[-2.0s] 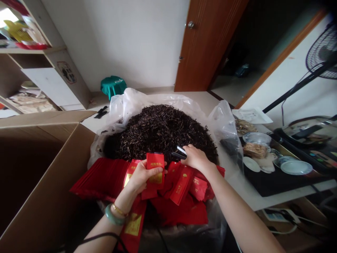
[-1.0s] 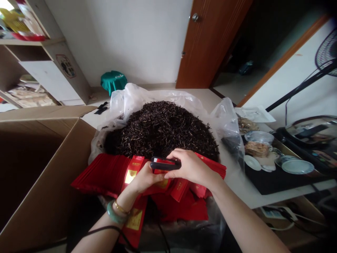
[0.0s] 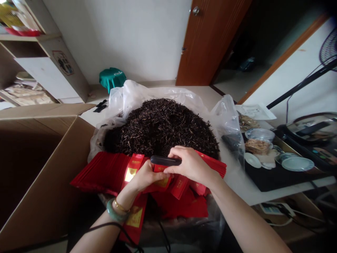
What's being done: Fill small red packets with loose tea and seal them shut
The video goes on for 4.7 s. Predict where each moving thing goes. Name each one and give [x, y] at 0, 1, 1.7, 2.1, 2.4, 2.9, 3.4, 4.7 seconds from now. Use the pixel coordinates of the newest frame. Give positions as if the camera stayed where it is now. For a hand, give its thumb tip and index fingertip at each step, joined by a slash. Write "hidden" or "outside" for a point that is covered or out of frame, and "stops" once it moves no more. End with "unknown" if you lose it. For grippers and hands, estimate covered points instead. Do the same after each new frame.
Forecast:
black handheld heat sealer: [167, 161] [168, 157] [172, 147] [176, 143] [193, 139] [192, 144] [199, 148] [199, 148]
red packet with gold label: [162, 176] [163, 173] [161, 174] [153, 173] [146, 172] [147, 168] [136, 163] [127, 160]
left hand: [173, 177]/[171, 170] [167, 164]/[164, 160] [159, 155]/[159, 166] [153, 151]/[153, 156] [144, 151]/[140, 158] [142, 150]/[139, 155] [129, 145]/[127, 150] [160, 164]/[163, 167]
right hand: [164, 171]/[171, 165] [166, 168]/[171, 159] [166, 157]/[169, 151] [171, 152]/[174, 139] [189, 145]/[193, 136] [190, 150]/[192, 136] [176, 168]/[175, 158] [172, 151]/[170, 143]

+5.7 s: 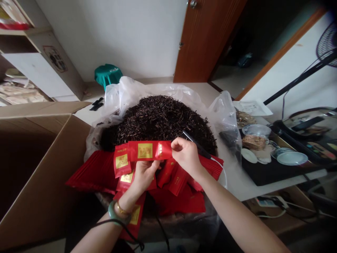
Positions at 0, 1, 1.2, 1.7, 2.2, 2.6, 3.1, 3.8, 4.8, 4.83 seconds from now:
red packet with gold label: [150, 150] [155, 151] [156, 156] [156, 154] [155, 156] [153, 155] [150, 153] [148, 152] [146, 151] [146, 151]
pinch of dark tea leaves: hidden hidden hidden hidden hidden hidden hidden [157, 150] [157, 142] [157, 142]
left hand: [161, 157]/[160, 162] [154, 157]/[152, 137] [156, 159]/[159, 145] [157, 157]/[160, 146] [155, 159]/[158, 146] [155, 157]/[158, 145] [152, 155]/[152, 143] [151, 155]/[150, 141] [151, 153]/[147, 139] [150, 153]/[147, 139]
right hand: [170, 150]/[170, 152] [162, 151]/[156, 155] [155, 163]/[157, 165] [151, 162]/[161, 168] [165, 146]/[150, 164] [169, 143]/[155, 161] [165, 160]/[160, 145] [164, 157]/[157, 148] [154, 147]/[148, 140] [153, 147]/[148, 141]

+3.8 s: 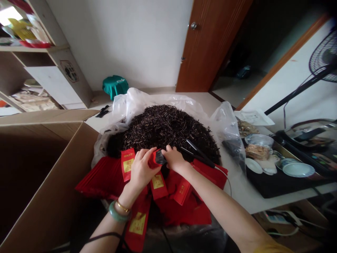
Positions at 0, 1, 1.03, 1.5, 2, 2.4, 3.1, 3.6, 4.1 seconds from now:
pinch of dark tea leaves: [162, 157] [164, 149] [164, 149] [160, 152] hidden hidden hidden hidden hidden
right hand: [169, 164]/[162, 155] [161, 154]/[156, 148] [160, 154]/[155, 148] [162, 155]/[152, 147] [165, 147]/[155, 139] [164, 163]/[158, 156] [160, 146]/[157, 142] [157, 163]/[153, 155] [168, 152]/[166, 153]

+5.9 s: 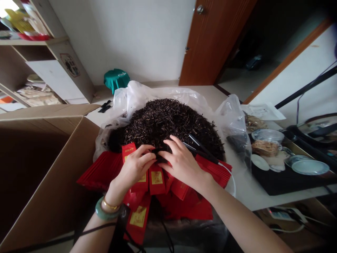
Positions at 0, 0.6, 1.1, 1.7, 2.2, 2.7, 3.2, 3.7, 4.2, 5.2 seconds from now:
black handheld heat sealer: [202, 149] [202, 149] [202, 149] [202, 149] [202, 149] [202, 149] [197, 146] [204, 139] [172, 160] [170, 158]
red packet with gold label: [157, 159] [157, 158] [160, 159] [161, 158] [161, 170] [163, 173] [159, 168] [158, 167] [163, 176] [163, 176]
left hand: [153, 158]/[156, 159] [154, 157]/[155, 158] [154, 157]/[155, 158] [157, 157]/[154, 148] [159, 158]/[156, 160] [170, 172]/[170, 164] [168, 161]/[167, 155] [167, 161]/[167, 157] [175, 171]/[173, 164] [176, 174]/[173, 167]
right hand: [162, 161]/[159, 154] [163, 158]/[163, 157] [165, 152]/[166, 155] [163, 155]/[164, 152] [160, 159]/[161, 151] [161, 160]/[162, 161] [194, 153]/[197, 139] [199, 143]/[201, 135] [172, 167]/[165, 156] [171, 163]/[165, 155]

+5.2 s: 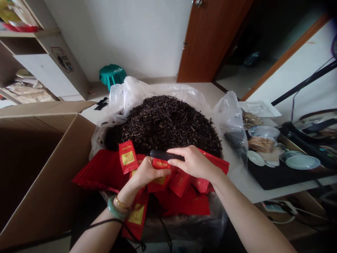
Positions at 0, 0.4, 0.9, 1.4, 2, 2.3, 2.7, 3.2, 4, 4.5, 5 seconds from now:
black handheld heat sealer: [168, 156] [170, 156] [169, 155] [170, 144] [174, 142] [182, 139] [189, 138] [195, 148] stops
red packet with gold label: [161, 174] [160, 171] [160, 173] [163, 174] [161, 177] [132, 166] [131, 160] [126, 158] stops
red packet with gold label: hidden hidden hidden hidden hidden [170, 168] [170, 168] [170, 168] [163, 152] [165, 157] [165, 158]
left hand: [173, 171]/[171, 164] [172, 169]/[170, 160] [171, 165]/[168, 160] [166, 159]/[163, 159] [161, 154]/[161, 161] [138, 146]/[137, 146] [136, 143]/[136, 135] [148, 149]/[149, 142] [163, 155]/[166, 155] stops
right hand: [169, 160]/[163, 153] [170, 163]/[165, 151] [170, 160]/[164, 152] [166, 158]/[168, 135] [166, 155]/[166, 142] [180, 150]/[180, 140] [189, 146]/[190, 138] [172, 164]/[173, 155] [159, 169]/[158, 164] [171, 148]/[165, 135] [174, 145]/[168, 140]

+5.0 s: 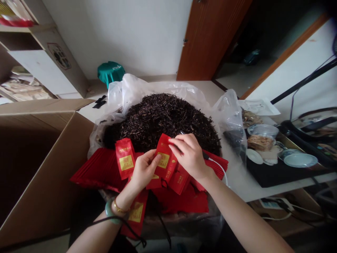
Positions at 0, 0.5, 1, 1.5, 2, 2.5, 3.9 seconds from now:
red packet with gold label: [164, 156] [164, 157] [165, 158] [167, 158] [165, 156] [166, 163] [166, 156]
left hand: [163, 155]/[165, 153] [160, 154]/[162, 150] [159, 156]/[162, 151] [160, 158]/[166, 154] [158, 154]/[163, 154] [160, 159]/[163, 162] [164, 162]/[165, 143]
right hand: [173, 144]/[167, 138] [175, 144]/[171, 139] [174, 149]/[177, 147] [169, 153]/[175, 163] [169, 159]/[168, 166] [164, 171]/[170, 177] [170, 155]/[163, 160]

